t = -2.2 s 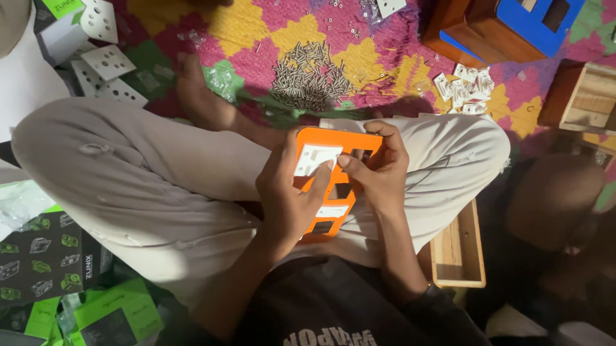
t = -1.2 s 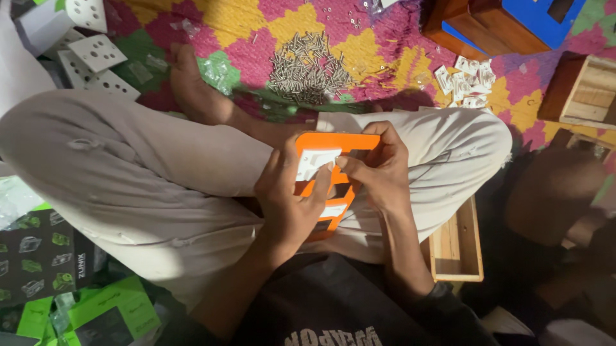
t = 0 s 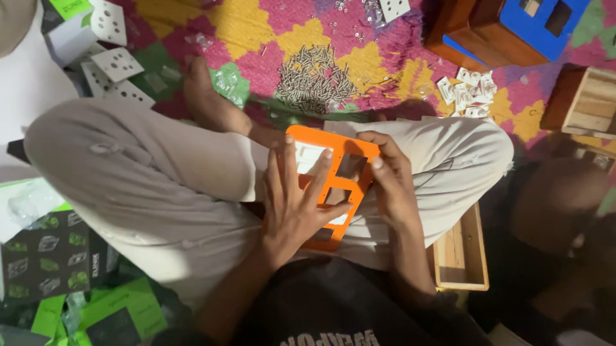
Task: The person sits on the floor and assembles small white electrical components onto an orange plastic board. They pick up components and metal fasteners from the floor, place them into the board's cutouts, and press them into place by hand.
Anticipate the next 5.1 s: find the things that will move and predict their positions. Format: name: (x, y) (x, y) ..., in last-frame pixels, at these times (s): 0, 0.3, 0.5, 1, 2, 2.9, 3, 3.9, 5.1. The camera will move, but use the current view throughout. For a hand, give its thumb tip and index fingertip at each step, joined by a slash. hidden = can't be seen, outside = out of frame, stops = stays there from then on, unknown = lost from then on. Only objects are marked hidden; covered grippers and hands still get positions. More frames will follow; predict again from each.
orange switch board: (323, 186) (324, 187) (326, 191) (293, 182) (309, 187) (307, 185) stops
left hand: (350, 203)/(327, 153) (342, 185)/(316, 150) (336, 190)/(315, 158) (313, 182)/(314, 155) (319, 163)/(322, 134) (319, 165)/(324, 133) (322, 167)/(321, 130) (319, 166)/(318, 128) (322, 159)/(326, 130)
right hand: (376, 158)/(362, 135) (399, 195)/(378, 135) (408, 190)/(378, 139) (327, 138)/(329, 123) (335, 122)/(330, 123) (332, 129)/(334, 126) stops

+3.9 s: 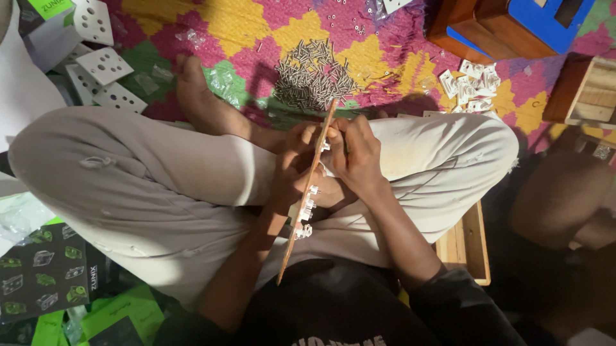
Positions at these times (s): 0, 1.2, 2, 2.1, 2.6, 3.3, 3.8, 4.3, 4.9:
orange switch board: (309, 188) (305, 187) (309, 189) (310, 190) (300, 187) (307, 188) (322, 190) (321, 185) (313, 186)
right hand: (330, 129)/(334, 124) (331, 128)/(336, 125) (331, 130)/(335, 126) (333, 127)/(337, 125) (331, 135)/(329, 126) (337, 137)/(337, 127) (340, 146)/(339, 139) (351, 141)/(347, 124) (350, 128)/(343, 116)

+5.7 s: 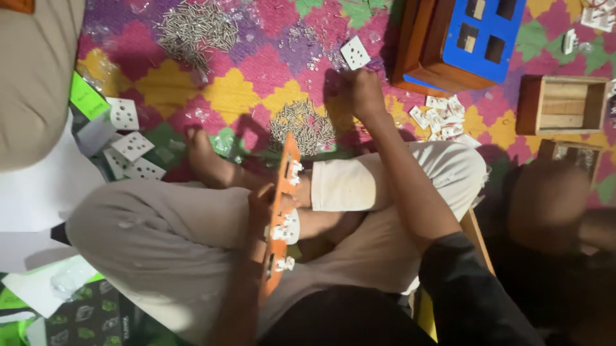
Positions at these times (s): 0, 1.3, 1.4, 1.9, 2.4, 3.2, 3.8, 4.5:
orange switch board: (282, 211) (279, 198) (279, 197) (281, 196) (281, 197) (279, 196) (267, 210) (312, 200)
left hand: (294, 190)/(290, 170) (302, 194)/(298, 169) (301, 194)/(298, 169) (301, 198)/(297, 171) (301, 198)/(297, 167) (301, 201)/(296, 167) (289, 181)/(280, 141) (322, 193)/(325, 139)
right hand: (333, 70)/(332, 66) (329, 83)/(329, 81) (332, 84)/(334, 79) (299, 152)/(297, 149) (299, 155)/(297, 149) (298, 150)/(296, 150) (331, 124)/(324, 135) (335, 126)/(305, 128)

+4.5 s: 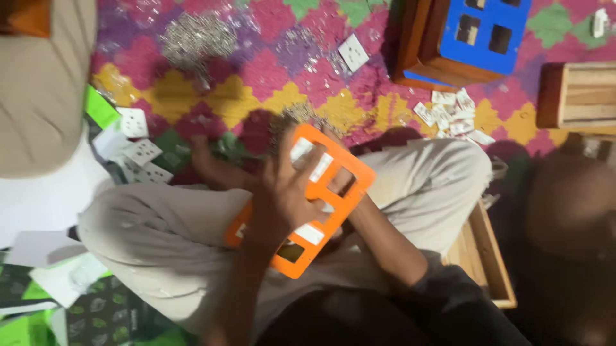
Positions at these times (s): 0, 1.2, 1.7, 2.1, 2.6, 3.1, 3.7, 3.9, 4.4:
orange switch board: (303, 202) (276, 205) (276, 207) (285, 207) (283, 205) (287, 207) (291, 208) (286, 208) (296, 224)
left hand: (316, 195)/(314, 141) (212, 88)/(205, 85) (253, 121)/(254, 125) (295, 207)/(294, 206) (297, 209)/(295, 202) (303, 215)/(299, 201) (308, 213)/(300, 190) (309, 212)/(299, 188) (306, 212)/(286, 174)
right hand: (328, 127)/(299, 130) (317, 85)/(324, 88) (314, 139)/(310, 139) (302, 164)/(298, 155) (297, 164)/(298, 154) (301, 156)/(304, 157) (302, 154)/(304, 154) (303, 158)/(301, 147) (308, 127)/(310, 110)

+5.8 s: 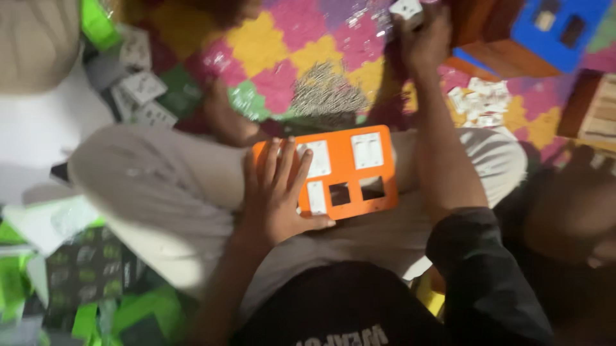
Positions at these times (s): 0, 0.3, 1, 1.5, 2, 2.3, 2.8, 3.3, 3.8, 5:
white five-hole socket: (406, 9) (392, 25) (287, 212) (285, 214) (288, 204) (290, 207) (288, 207) (284, 209) (283, 207) (293, 186)
left hand: (329, 224)/(305, 155) (322, 237)/(287, 174) (303, 219)/(273, 191) (282, 223)/(274, 194) (298, 218)/(283, 198) (303, 217)/(276, 191) (302, 218)/(277, 193) (303, 218)/(276, 189) (303, 218)/(276, 188) (284, 200)/(286, 174)
right hand: (392, 6)/outside (392, 36)/(413, 13) (290, 204)/(280, 186) (295, 208)/(300, 204) (336, 131)/(347, 142) (309, 95)/(301, 88) (331, 112)/(325, 109) (301, 196)/(290, 186) (294, 194)/(293, 184) (355, 55)/(358, 53)

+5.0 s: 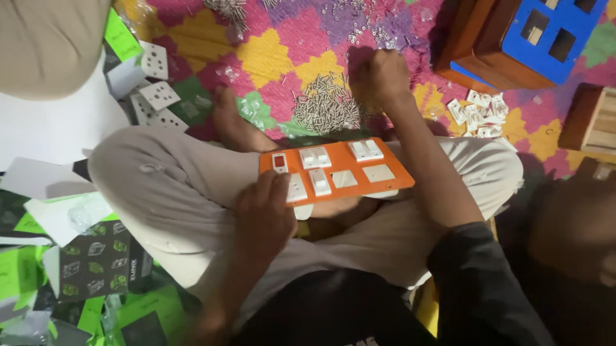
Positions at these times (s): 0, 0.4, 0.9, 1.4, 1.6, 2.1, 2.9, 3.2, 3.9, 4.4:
orange switch board: (333, 171) (318, 125) (280, 130) (281, 128) (276, 129) (282, 131) (285, 130) (286, 126) (289, 125) (327, 177)
white five-hole socket: (295, 187) (265, 175) (288, 175) (295, 175) (298, 175) (302, 173) (301, 173) (301, 175) (304, 179) (275, 205)
left hand: (286, 201)/(288, 177) (250, 196)/(264, 178) (298, 204)/(293, 178) (308, 202)/(313, 189) (309, 198)/(313, 187) (311, 196)/(312, 186) (308, 197)/(312, 181) (308, 197)/(312, 183) (309, 203)/(313, 188) (260, 215)/(271, 192)
right hand: (356, 69)/(359, 66) (367, 67)/(373, 58) (361, 58)/(363, 54) (357, 93)/(350, 93) (314, 164)/(310, 159) (316, 167)/(314, 161) (314, 176)/(316, 166) (321, 179)/(320, 172) (321, 181)/(320, 176) (363, 69)/(364, 58)

